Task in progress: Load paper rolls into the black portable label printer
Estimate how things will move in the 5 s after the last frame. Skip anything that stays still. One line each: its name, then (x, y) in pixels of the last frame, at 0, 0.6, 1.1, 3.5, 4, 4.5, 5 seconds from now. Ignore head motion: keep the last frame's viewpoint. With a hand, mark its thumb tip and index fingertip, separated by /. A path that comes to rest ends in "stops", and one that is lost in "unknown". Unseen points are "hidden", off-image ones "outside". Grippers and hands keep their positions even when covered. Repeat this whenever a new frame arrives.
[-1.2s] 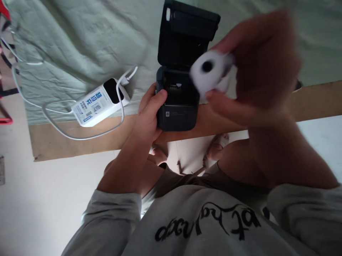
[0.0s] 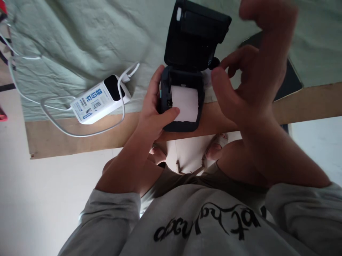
black portable label printer: (184, 85) (181, 96) (180, 97) (176, 93) (184, 86) (187, 85) (185, 85)
thick white paper roll with narrow core: (184, 100) (183, 115) (182, 117) (178, 110) (184, 97) (186, 102) hidden
left hand: (181, 110)/(166, 67) (173, 94)/(170, 78) (176, 95)/(173, 88) unknown
right hand: (222, 73)/(233, 25) (189, 93)/(216, 110) (186, 100)/(210, 108) (186, 106)/(201, 107) (206, 74)/(196, 79) (193, 103)/(187, 89) unknown

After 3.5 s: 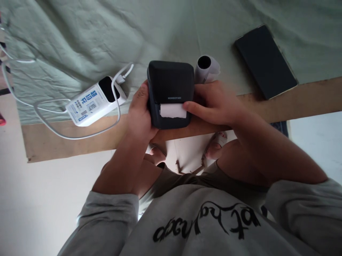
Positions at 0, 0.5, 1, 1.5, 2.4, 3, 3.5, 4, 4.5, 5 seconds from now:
black portable label printer: (171, 93) (177, 86) (181, 85) (178, 84) (174, 83) stops
thick white paper roll with narrow core: (173, 110) (177, 97) (180, 102) hidden hidden (235, 45) stops
thin white paper roll with wide core: (205, 69) (205, 69) (205, 69) (205, 69) (209, 70) (212, 73) (218, 76) (205, 78) (204, 79) (207, 68)
right hand: (181, 106)/(197, 107) (197, 73)/(188, 78) (187, 103)/(181, 89) unknown

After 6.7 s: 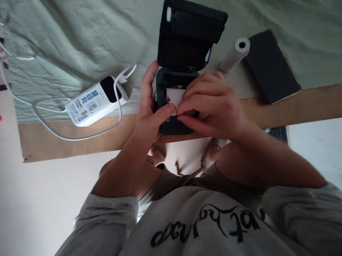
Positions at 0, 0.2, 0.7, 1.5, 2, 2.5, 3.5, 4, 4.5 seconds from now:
black portable label printer: (179, 85) (179, 86) (183, 87) (183, 87) (182, 102) (181, 103) (185, 101) (185, 106) (186, 105)
thin white paper roll with wide core: (177, 98) (180, 87) (184, 92) (184, 105) (183, 120) (182, 118) (186, 116) (189, 111) (189, 107)
left hand: (175, 99)/(159, 65) (168, 100)/(165, 67) (167, 102)/(170, 69) (181, 116)/(165, 66) (172, 105)/(167, 76) (172, 96)/(175, 86) (176, 95)/(178, 86) (178, 94)/(181, 94) (173, 90)/(177, 87)
right hand: (178, 115)/(178, 114) (181, 112)/(180, 112) (195, 89)/(190, 80) (215, 80)/(234, 16) (185, 106)/(183, 75) (183, 106)/(181, 75) (189, 110)/(187, 71) (194, 101)/(192, 72) (192, 99)/(187, 73)

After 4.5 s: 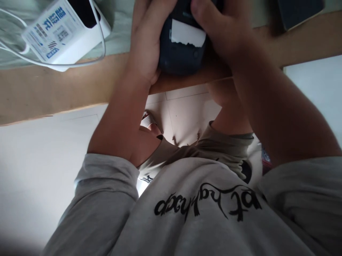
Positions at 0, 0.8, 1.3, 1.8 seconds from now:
black portable label printer: (184, 30) (181, 5) (184, 13) (178, 3)
thin white paper roll with wide core: (188, 33) (186, 42) (187, 47) (181, 38)
left hand: outside outside (147, 1)/outside (149, 1)/outside
right hand: outside (194, 7)/outside (197, 2)/outside (198, 3)/outside

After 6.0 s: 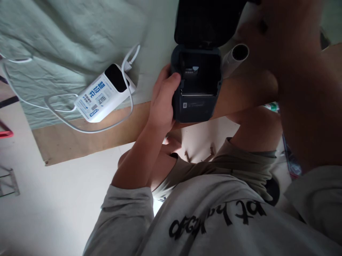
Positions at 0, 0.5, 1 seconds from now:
black portable label printer: (198, 70) (198, 71) (193, 79)
left hand: (175, 68)/(185, 70) (175, 70)/(185, 71) (181, 72)/(188, 70)

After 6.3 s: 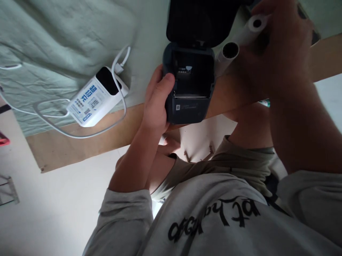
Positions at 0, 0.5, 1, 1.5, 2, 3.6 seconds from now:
black portable label printer: (191, 70) (190, 70) (190, 72) (190, 72) (188, 79) (191, 81)
thin white paper roll with wide core: (226, 58) (228, 58) (232, 77) (232, 78) (201, 64) (193, 105)
right hand: (241, 56)/(254, 13) (224, 77)/(223, 44) (224, 90)/(223, 65) (224, 92)/(226, 61) (207, 84)/(207, 67) (201, 85)/(200, 42)

